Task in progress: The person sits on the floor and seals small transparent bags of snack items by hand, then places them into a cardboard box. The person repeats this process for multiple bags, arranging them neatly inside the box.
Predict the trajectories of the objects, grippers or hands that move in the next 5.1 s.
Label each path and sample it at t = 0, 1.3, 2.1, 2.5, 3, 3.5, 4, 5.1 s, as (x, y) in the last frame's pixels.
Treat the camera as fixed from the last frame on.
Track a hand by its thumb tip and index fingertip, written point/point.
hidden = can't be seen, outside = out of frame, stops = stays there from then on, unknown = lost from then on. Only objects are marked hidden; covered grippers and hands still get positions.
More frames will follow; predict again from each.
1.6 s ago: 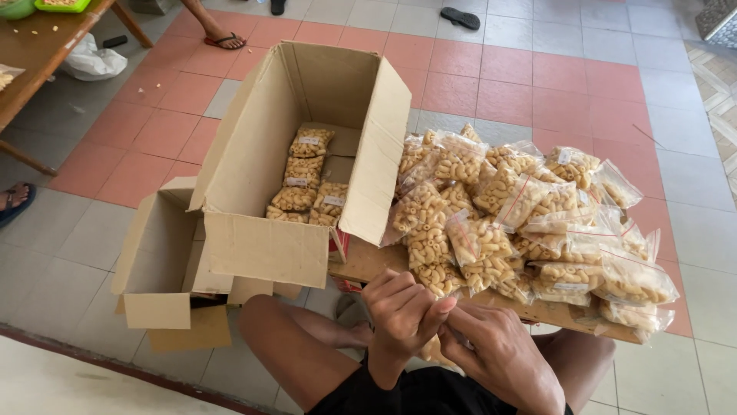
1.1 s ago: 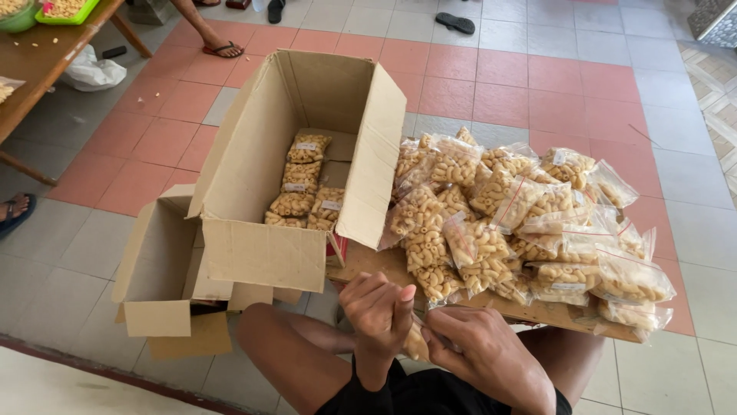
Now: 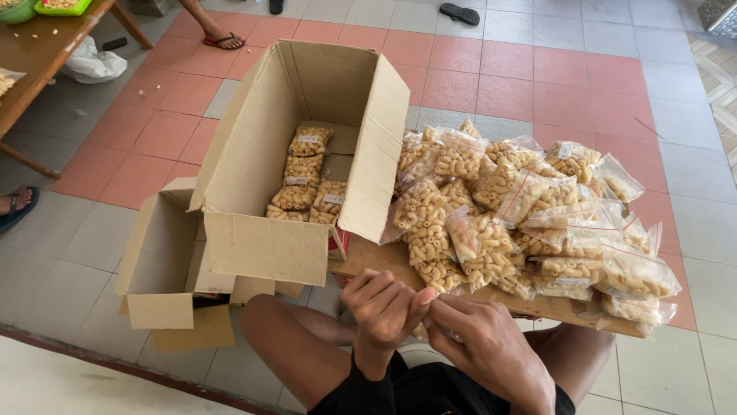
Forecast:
clear zip bag of macaroni snacks: (421, 330) (421, 339) (432, 342) (420, 329) (430, 337) (432, 344) (419, 336) (408, 336)
left hand: (435, 287)/(416, 305) (429, 298)/(416, 311) (451, 291)/(426, 310) (417, 283)/(404, 311) (424, 314)/(433, 307) (445, 299)/(422, 318) (416, 292)/(403, 321) (379, 285)/(374, 320)
right hand: (425, 320)/(439, 331) (422, 326)/(451, 343) (434, 320)/(442, 319) (428, 326)/(456, 342) (440, 329)/(463, 345) (435, 331)/(459, 345) (428, 336)/(455, 351) (437, 346)/(458, 357)

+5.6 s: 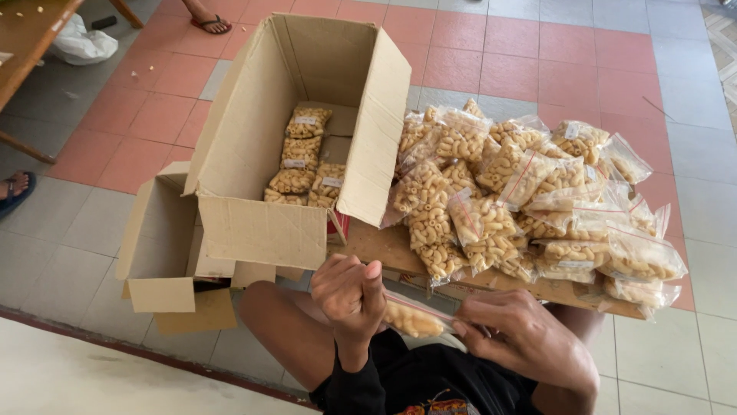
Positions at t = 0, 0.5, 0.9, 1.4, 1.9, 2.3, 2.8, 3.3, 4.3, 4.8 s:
clear zip bag of macaroni snacks: (412, 318) (438, 294) (447, 292) (443, 277) (439, 288) (422, 288) (411, 278) (401, 272) (398, 263) (428, 254)
left hand: (374, 264)/(371, 302) (410, 262)/(403, 294) (427, 328)/(442, 242) (452, 320)/(437, 272) (451, 334)/(431, 293) (436, 329)/(416, 289) (423, 307)/(375, 274) (416, 292)/(380, 244) (412, 277)/(379, 247) (394, 256)/(403, 231)
right hand: (452, 326)/(477, 339) (451, 325)/(448, 257) (459, 284)/(457, 278) (455, 253)/(475, 253) (440, 256)/(449, 264) (424, 265)/(428, 280) (412, 259)/(406, 252) (413, 243)/(411, 264) (436, 269)/(419, 219) (467, 253)/(458, 221)

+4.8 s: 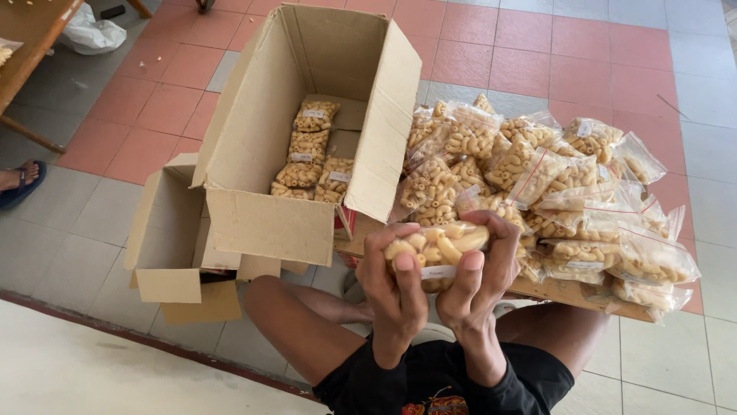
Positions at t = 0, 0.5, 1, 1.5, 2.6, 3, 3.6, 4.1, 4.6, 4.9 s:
clear zip bag of macaroni snacks: (436, 254) (435, 260) (433, 262) (434, 263) (423, 251) (434, 256) (448, 257) (463, 261) (443, 268) (445, 262)
left hand: (402, 255)/(410, 229) (395, 254)/(415, 240) (394, 247)/(416, 242) (408, 258)/(414, 243) (374, 247)/(410, 228) (399, 261)/(415, 233) (415, 270)/(431, 237) (456, 286)/(448, 218) (403, 285)/(425, 239) (421, 271)/(430, 236)
right hand: (477, 254)/(467, 221) (469, 244)/(449, 237) (478, 253)/(453, 231) (430, 290)/(458, 236) (456, 262)/(443, 214) (451, 279)/(462, 213) (486, 262)/(470, 230) (505, 282)/(487, 234) (456, 289)/(483, 219) (466, 282)/(472, 231)

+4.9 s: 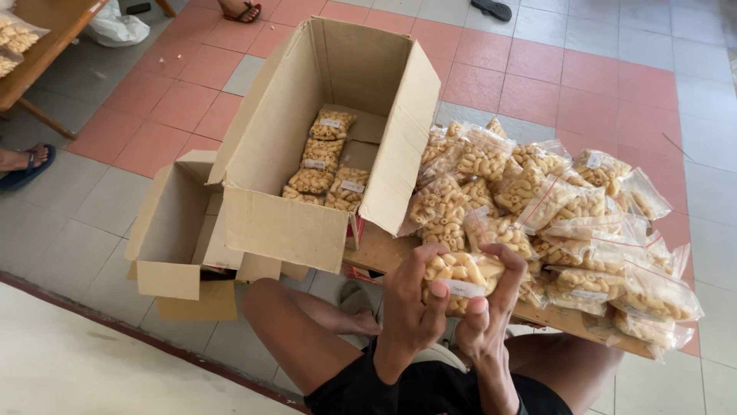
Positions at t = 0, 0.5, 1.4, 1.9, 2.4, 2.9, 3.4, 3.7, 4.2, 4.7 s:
clear zip bag of macaroni snacks: (462, 279) (459, 286) (467, 286) (464, 288) (465, 285) (467, 287) (471, 291) (473, 291) (465, 287) (461, 286)
left hand: (440, 286)/(447, 252) (436, 300)/(445, 256) (447, 277)/(458, 262) (469, 302)/(453, 267) (459, 287)/(453, 261) (454, 287)/(456, 260) (470, 304)/(458, 265) (470, 297)/(461, 268) (440, 282)/(454, 262) (470, 288)/(453, 264)
right hand: (483, 300)/(488, 251) (463, 296)/(484, 257) (488, 281)/(486, 267) (481, 290)/(488, 266) (488, 285)/(486, 258) (485, 289)/(492, 270) (518, 305)/(492, 266) (511, 307)/(495, 266) (473, 289)/(487, 265) (486, 290)/(482, 276)

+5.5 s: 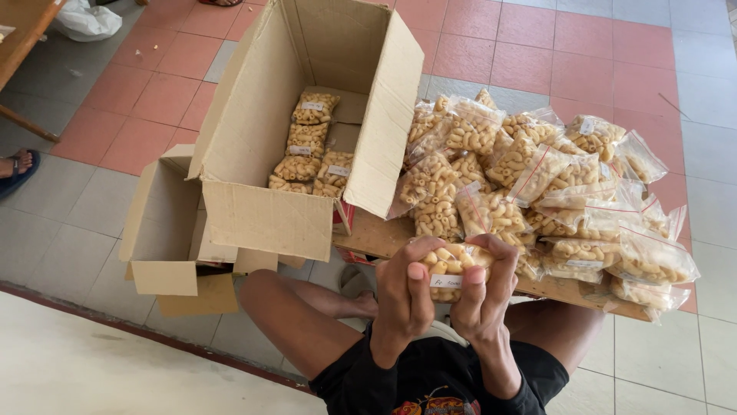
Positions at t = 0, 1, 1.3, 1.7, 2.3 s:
left hand: (423, 265)/(434, 245) (434, 269)/(447, 245) (425, 269)/(445, 246) (468, 280)/(448, 250) (445, 272)/(446, 247)
right hand: (479, 265)/(474, 240) (462, 267)/(473, 270) (493, 268)/(479, 243) (503, 296)/(483, 248) (465, 274)/(482, 246)

